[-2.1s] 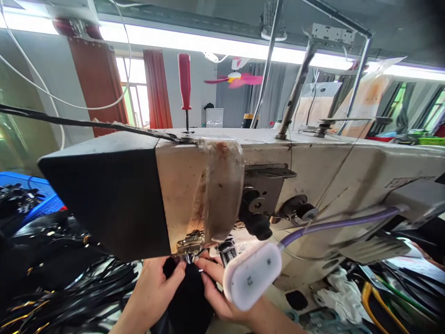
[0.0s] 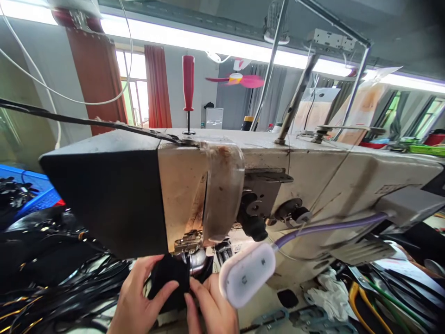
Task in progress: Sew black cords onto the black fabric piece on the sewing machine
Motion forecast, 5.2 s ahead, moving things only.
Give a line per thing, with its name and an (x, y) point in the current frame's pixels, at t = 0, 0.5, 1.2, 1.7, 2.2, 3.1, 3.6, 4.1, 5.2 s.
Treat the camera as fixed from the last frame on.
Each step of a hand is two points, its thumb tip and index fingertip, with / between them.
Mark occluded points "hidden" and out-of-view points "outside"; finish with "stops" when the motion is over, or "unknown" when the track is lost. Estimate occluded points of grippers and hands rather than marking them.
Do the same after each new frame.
black fabric piece with cords: (174, 292) (180, 289) (188, 278) (188, 276) (184, 283) (178, 296) (179, 292) (175, 294) (181, 297)
left hand: (169, 276)/(164, 256) (172, 278)/(183, 275) (172, 261)/(181, 264) (171, 257)/(176, 261) unknown
right hand: (192, 298)/(188, 279) (194, 293)/(189, 277) (211, 271)/(219, 253) (203, 260)/(205, 249) unknown

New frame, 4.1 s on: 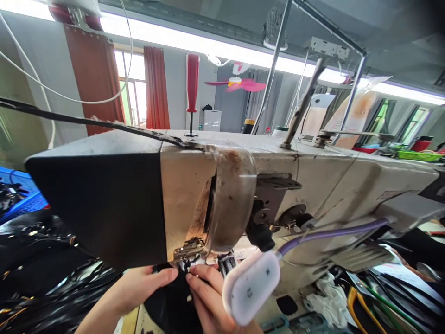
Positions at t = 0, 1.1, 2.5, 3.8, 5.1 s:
black fabric piece with cords: (172, 304) (179, 309) (171, 299) (184, 287) (200, 333)
gray-blue thread snips: (275, 326) (275, 326) (275, 326) hidden (264, 324)
left hand: (178, 265)/(176, 275) (174, 265)/(171, 243) (175, 262)/(178, 247) (175, 254)/(175, 251) outside
right hand: (199, 289)/(186, 277) (208, 295)/(196, 283) (197, 302)/(188, 278) unknown

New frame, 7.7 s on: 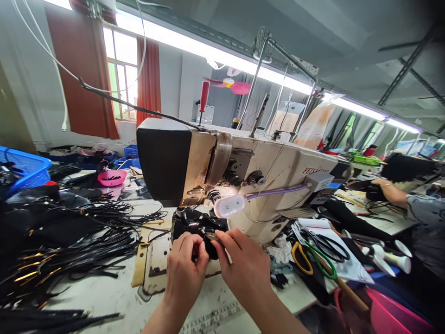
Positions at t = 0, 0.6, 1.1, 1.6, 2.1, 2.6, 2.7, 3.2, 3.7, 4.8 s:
gray-blue thread snips: (213, 237) (211, 237) (214, 234) (205, 236) (204, 235) (202, 234) (202, 235) (205, 236) (204, 238) (201, 242)
left hand: (200, 242)/(203, 247) (196, 246)/(200, 247) (184, 252)/(189, 252) (202, 242)/(199, 246) (200, 239)/(200, 247) (196, 240)/(199, 251) (195, 242)/(199, 253) (197, 242)/(199, 254) (194, 246)/(197, 257) (195, 252)/(199, 260)
right hand: (219, 239)/(217, 234) (217, 240)/(216, 236) (213, 233)/(214, 228) (213, 240)/(212, 232) (210, 234)/(210, 231) (207, 234)/(208, 235) (207, 233)/(209, 236) (211, 235)/(210, 235) (210, 236)/(208, 238) (208, 241)/(209, 250)

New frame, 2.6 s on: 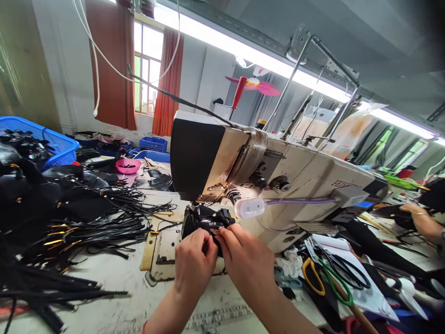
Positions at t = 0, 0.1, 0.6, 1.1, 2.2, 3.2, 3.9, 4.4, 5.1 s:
black fabric piece with cords: (207, 227) (207, 227) (207, 229) (207, 228) (207, 230) (209, 233) (209, 239) (210, 236) (210, 233)
gray-blue thread snips: (218, 232) (217, 233) (220, 234) (219, 236) (214, 239) (249, 274) stops
left hand: (208, 237)/(210, 247) (207, 239)/(209, 250) (209, 238)/(209, 251) (206, 242)/(208, 253) (206, 248)/(209, 256) (211, 248)/(208, 226) (190, 222)/(201, 218) (199, 227)/(206, 225) (198, 225)/(206, 226)
right hand: (222, 232)/(220, 234) (222, 231)/(221, 235) (226, 234)/(223, 234) (224, 235)/(220, 236) (221, 239)/(221, 249) (228, 228)/(217, 221) (225, 228)/(217, 226) (220, 229)/(212, 228) (216, 231)/(211, 235)

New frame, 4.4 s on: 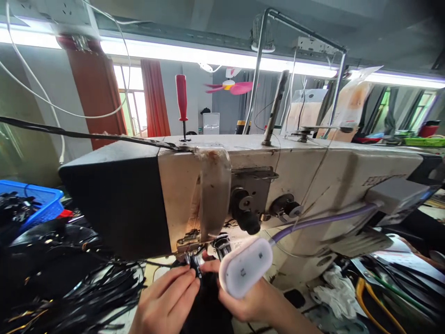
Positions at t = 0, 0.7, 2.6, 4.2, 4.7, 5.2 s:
black fabric piece with cords: (205, 304) (204, 300) (186, 311) (184, 308) (183, 304) (186, 310)
left hand: (186, 295)/(198, 283) (181, 296)/(198, 287) outside/(204, 326) unknown
right hand: (220, 286)/(209, 283) (214, 292)/(208, 299) (216, 325)/(217, 314) outside outside outside

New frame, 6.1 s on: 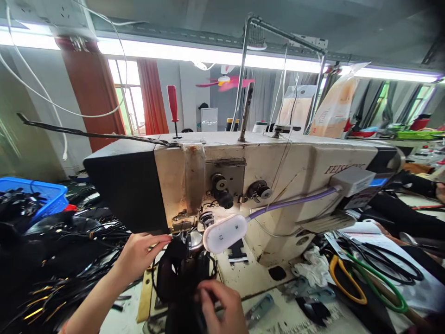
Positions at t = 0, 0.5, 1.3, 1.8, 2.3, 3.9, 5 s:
left hand: (168, 244)/(170, 241) (164, 246)/(178, 245) (179, 243)/(179, 247) (179, 245)/(181, 244) (181, 244)/(181, 248) (180, 241)/(183, 242) (178, 241)/(180, 242)

